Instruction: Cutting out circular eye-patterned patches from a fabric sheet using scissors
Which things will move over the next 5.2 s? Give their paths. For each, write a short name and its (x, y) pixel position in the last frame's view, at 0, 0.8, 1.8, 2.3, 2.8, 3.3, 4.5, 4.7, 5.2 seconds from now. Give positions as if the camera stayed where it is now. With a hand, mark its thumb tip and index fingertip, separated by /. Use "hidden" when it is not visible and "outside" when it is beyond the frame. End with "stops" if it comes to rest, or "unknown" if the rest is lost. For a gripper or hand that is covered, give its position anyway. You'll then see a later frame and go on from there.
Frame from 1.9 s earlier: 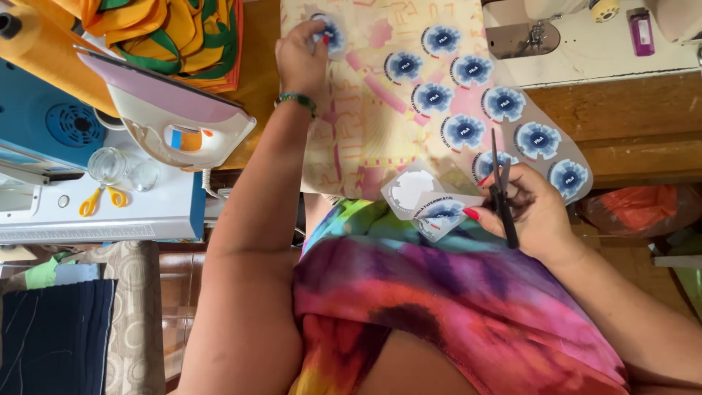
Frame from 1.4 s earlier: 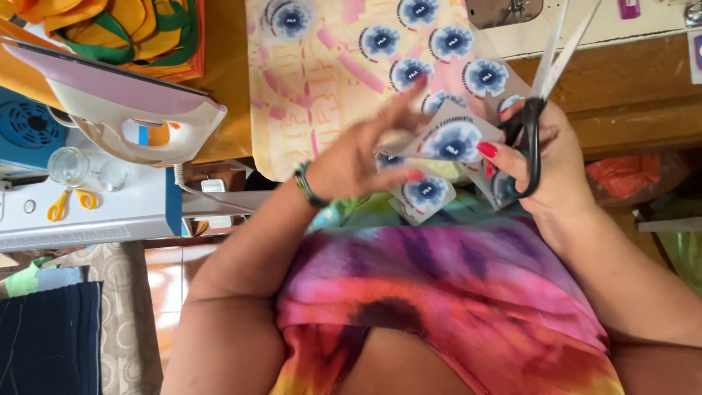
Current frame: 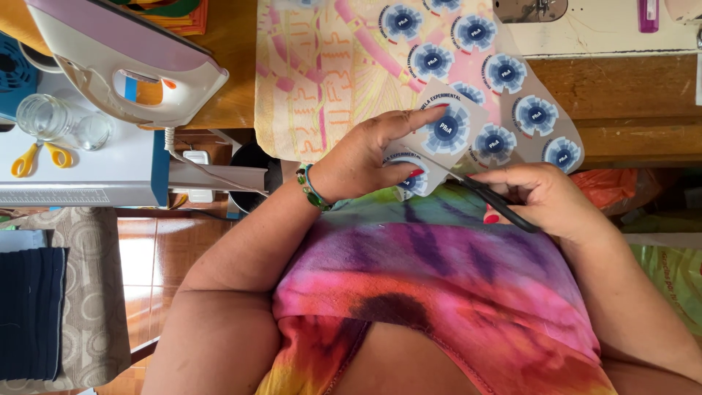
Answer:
black-handled scissors: (474, 184) (462, 186) (500, 174) (574, 106) (525, 132) (482, 181) (465, 184) (510, 179) (515, 150)
short strip of blue logos: (430, 145) (437, 161) (428, 169) (454, 136) (423, 147) (421, 159) (423, 174) (408, 182) (426, 180)
single blue logo patch: hidden hidden hidden hidden hidden hidden hidden (453, 101) outside
left hand: (417, 173)/(441, 111) (425, 188)/(451, 117) outside (442, 134)/(454, 49) (412, 159)/(433, 115) (414, 156)/(443, 111) (423, 181)/(453, 121) (410, 162)/(437, 97) (367, 22)/outside
right hand: (484, 217)/(470, 179) (481, 224)/(470, 189) (469, 197)/(487, 170) (512, 144)/(540, 109) (517, 192)/(525, 129) (496, 213)/(480, 174) (486, 213)/(474, 180) (510, 219)/(509, 163) (475, 184)/(501, 152)

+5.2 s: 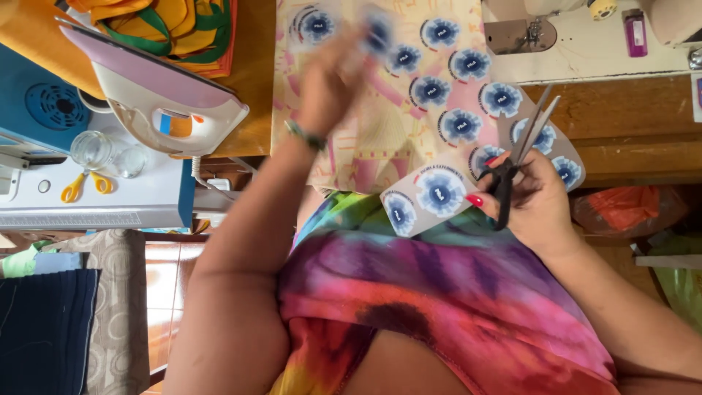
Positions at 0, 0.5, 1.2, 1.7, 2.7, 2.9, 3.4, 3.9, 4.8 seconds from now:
black-handled scissors: (511, 167) (526, 154) (566, 130) (497, 207) (475, 205) (474, 207) (511, 188) (504, 190) (551, 145)
short strip of blue logos: (428, 197) (441, 188) (455, 179) (421, 172) (419, 180) (423, 187) (415, 202) (435, 215) (440, 175)
single blue logo patch: (375, 33) (317, 38) (317, 38) (317, 38) (317, 38) (317, 38) (317, 38) hidden hidden
single blue logo patch: hidden hidden hidden hidden hidden hidden (446, 138) (327, 19) (312, 44)
left hand: (369, 58)/(364, 25) (374, 63)/(381, 31) (442, 200)/(465, 173) (412, 187)/(442, 144) (418, 197)/(447, 153) (425, 207)/(454, 160) (425, 197)/(447, 136) (325, 36)/(333, 12) (432, 190)/(449, 150)
right hand: (475, 200)/(498, 169) (486, 188)/(510, 159) (517, 161)/(550, 139) (507, 243)/(494, 198) (496, 240)/(485, 205) (490, 244)/(478, 206) (494, 237)/(503, 177) (472, 217)/(489, 186) (511, 181)/(528, 145)

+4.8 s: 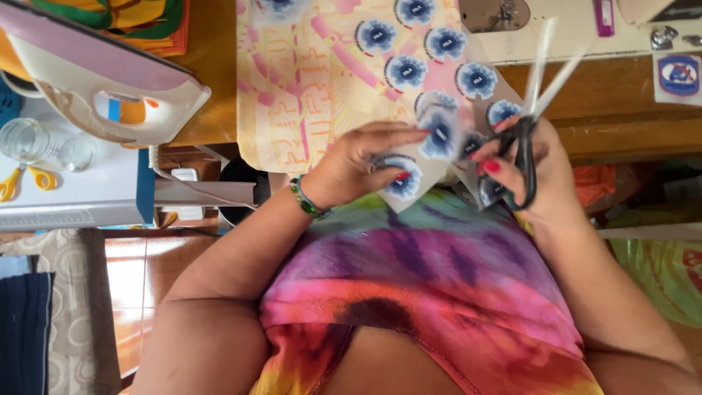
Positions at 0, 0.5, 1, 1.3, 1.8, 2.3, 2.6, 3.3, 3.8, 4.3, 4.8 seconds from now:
black-handled scissors: (526, 123) (459, 184) (452, 182) (452, 182) (446, 183) (482, 172) (504, 161) (590, 147) (590, 137) (520, 48) (512, 143)
large translucent sheet of blue logos: (461, 88) (461, 88) (461, 88) (461, 88) (461, 88) (461, 88) (461, 88) (461, 88) (486, 98) (443, 50) (397, 44)
short strip of blue logos: (420, 156) (391, 148) (394, 154) (394, 156) (387, 190) (301, 34) (287, 35) (281, 10) stops
single blue logo patch: hidden hidden hidden hidden (429, 133) outside (276, 0) hidden hidden hidden hidden
left hand: (410, 173)/(427, 130) (388, 160)/(401, 111) (392, 164)/(408, 116) (391, 167)/(408, 118) (400, 182)/(420, 132) (299, 19)/outside (284, 16)/(263, 4) (433, 187)/(423, 195) (476, 88)/(464, 107) (402, 22)/(411, 13) (329, 27)/(360, 15)
right hand: (488, 161)/(503, 123) (466, 219)/(458, 172) (462, 214)/(452, 173) (466, 213)/(458, 180) (465, 210)/(453, 181) (492, 211)/(485, 171) (510, 204)/(508, 158) (568, 172)/(602, 146) (562, 159)/(596, 137) (485, 85)/(517, 56) (512, 168)/(508, 140)

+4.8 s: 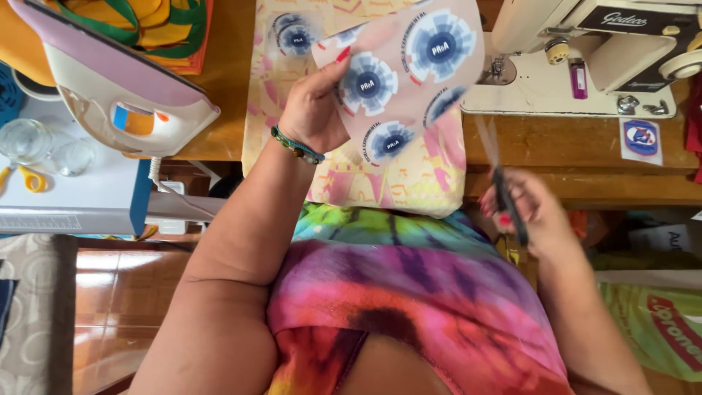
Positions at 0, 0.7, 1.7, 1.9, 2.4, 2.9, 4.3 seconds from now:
black-handled scissors: (499, 181) (457, 194) (461, 196) (459, 190) (456, 181) (457, 181) (456, 165)
large translucent sheet of blue logos: (404, 82) (414, 104) (410, 101) (406, 96) (413, 99) (422, 108) (429, 132)
left hand: (346, 61)/(373, 54) (358, 79)/(379, 73) (362, 78)/(384, 64) (363, 79)/(389, 52) (366, 79)/(382, 80) (379, 83)/(390, 83) (390, 140)/(402, 127)
right hand: (498, 203)/(495, 177) (459, 229)/(458, 190) (466, 230)/(466, 196) (465, 226)/(465, 193) (461, 210)/(461, 183) (456, 205)/(457, 176) (455, 200)/(455, 167)

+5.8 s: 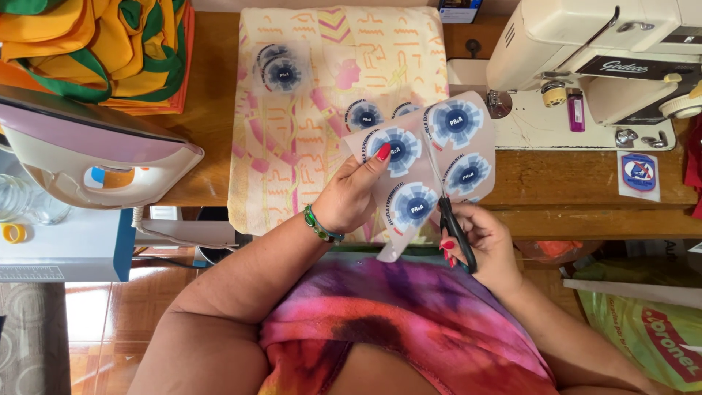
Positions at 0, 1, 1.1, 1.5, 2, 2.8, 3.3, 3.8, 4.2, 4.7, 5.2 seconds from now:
black-handled scissors: (445, 204) (450, 217) (452, 214) (452, 208) (454, 210) (458, 209) (459, 209) (458, 206) (457, 204) (463, 194) (458, 194)
large translucent sheet of blue logos: (428, 159) (425, 153) (428, 151) (429, 162) (431, 163) (434, 153) (437, 153) (439, 167) (440, 170) (441, 143) (442, 147)
left hand: (391, 151)/(401, 158) (370, 113)/(386, 105) (374, 127)/(389, 120) (375, 145)/(399, 140) (372, 149)/(411, 148) (393, 128)/(398, 110) (394, 131)/(411, 115) (405, 142)/(415, 130) (400, 167)/(409, 150) (406, 110)/(411, 128) (400, 131)/(414, 136)
right hand: (446, 240)/(447, 206) (450, 255)/(450, 221) (454, 253)/(454, 218) (449, 248)/(450, 210) (452, 244)/(452, 213) (459, 247)/(454, 217) (455, 246)/(453, 218) (454, 245)/(454, 213) (457, 243)/(457, 209) (456, 240)/(461, 203) (455, 234)/(461, 206)

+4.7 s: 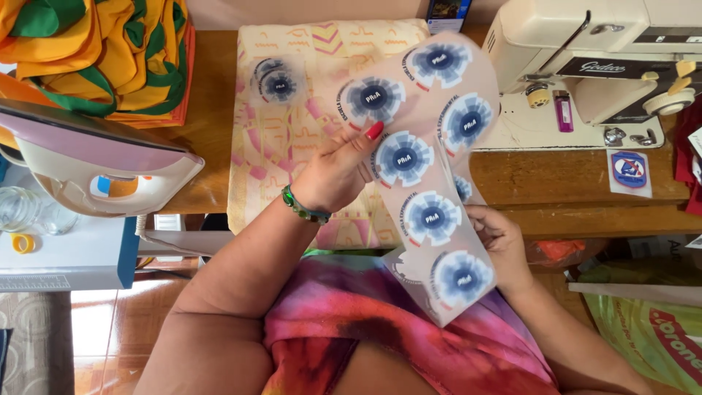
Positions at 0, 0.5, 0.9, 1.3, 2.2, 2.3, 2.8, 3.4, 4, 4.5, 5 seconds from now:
black-handled scissors: (456, 197) (452, 198) (454, 195) (452, 200) (451, 199) (450, 199) (414, 163) (427, 148) (455, 164) (498, 201) (458, 216)
large translucent sheet of blue logos: (432, 148) (432, 152) (439, 164) (435, 153) (440, 169) (440, 163) (413, 114) (402, 142) stops
long strip of blue logos: hidden hidden hidden hidden hidden hidden (405, 212) (366, 184) (398, 207) (386, 196) (398, 205)
left hand: (396, 117)/(402, 135) (391, 138)/(405, 142) (392, 157)/(407, 164) (381, 127)/(393, 125) (411, 162)/(417, 173) (400, 162)/(407, 172) (370, 144)/(377, 150) (352, 136)/(347, 111) (395, 199)/(362, 108) (373, 194)/(381, 151) (389, 209)/(404, 158)
right hand: (451, 242)/(456, 207) (450, 237)/(456, 209) (453, 237)/(456, 207) (451, 236)/(453, 208) (446, 234)/(450, 199) (444, 229)/(449, 197) (412, 195)/(413, 165) (416, 187)/(419, 150) (420, 196)/(437, 174) (500, 242)/(491, 190) (472, 249)/(453, 210)

